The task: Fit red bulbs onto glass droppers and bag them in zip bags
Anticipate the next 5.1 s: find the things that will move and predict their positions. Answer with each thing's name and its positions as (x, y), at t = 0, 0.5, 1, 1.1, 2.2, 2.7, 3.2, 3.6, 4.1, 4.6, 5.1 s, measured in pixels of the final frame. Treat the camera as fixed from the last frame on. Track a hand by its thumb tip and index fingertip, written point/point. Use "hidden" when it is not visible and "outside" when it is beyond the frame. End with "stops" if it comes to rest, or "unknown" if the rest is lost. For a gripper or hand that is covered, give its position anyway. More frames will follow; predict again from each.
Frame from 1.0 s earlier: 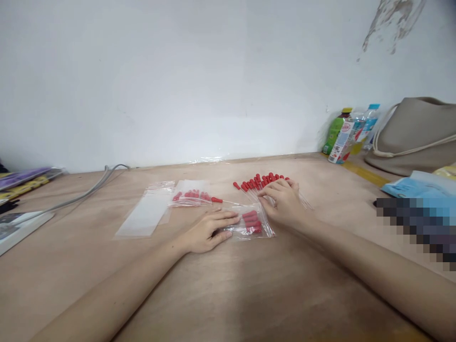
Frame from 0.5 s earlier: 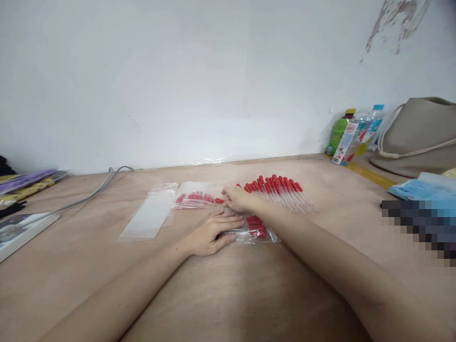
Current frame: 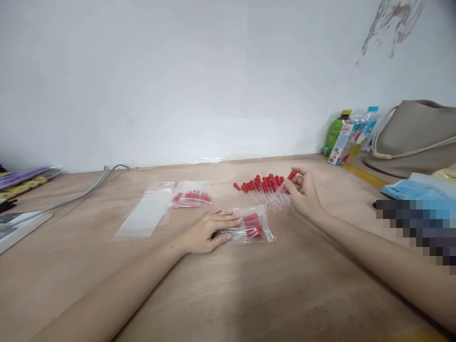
glass dropper with red bulb: (284, 184) (292, 193) (265, 211) (264, 212) (261, 222) (258, 218) (257, 217) (251, 217) hidden hidden hidden
right hand: (286, 180)/(291, 167) (294, 189)/(302, 182) (273, 210)/(273, 206) (271, 213)/(269, 209) (268, 226)/(260, 224) (266, 220)/(260, 218) (265, 219)/(260, 218) (263, 216)/(262, 221) (266, 219)/(254, 222) (252, 236)/(255, 223) (255, 234)/(253, 223)

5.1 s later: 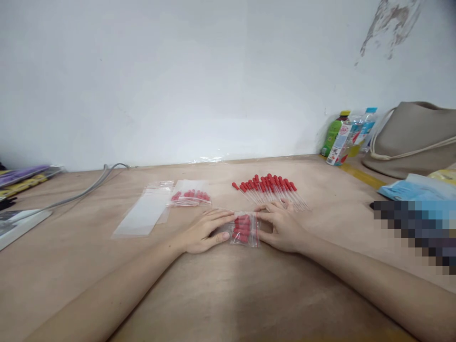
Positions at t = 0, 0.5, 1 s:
right hand: (252, 234)/(251, 222) (265, 227)/(255, 221) (266, 226)/(254, 227)

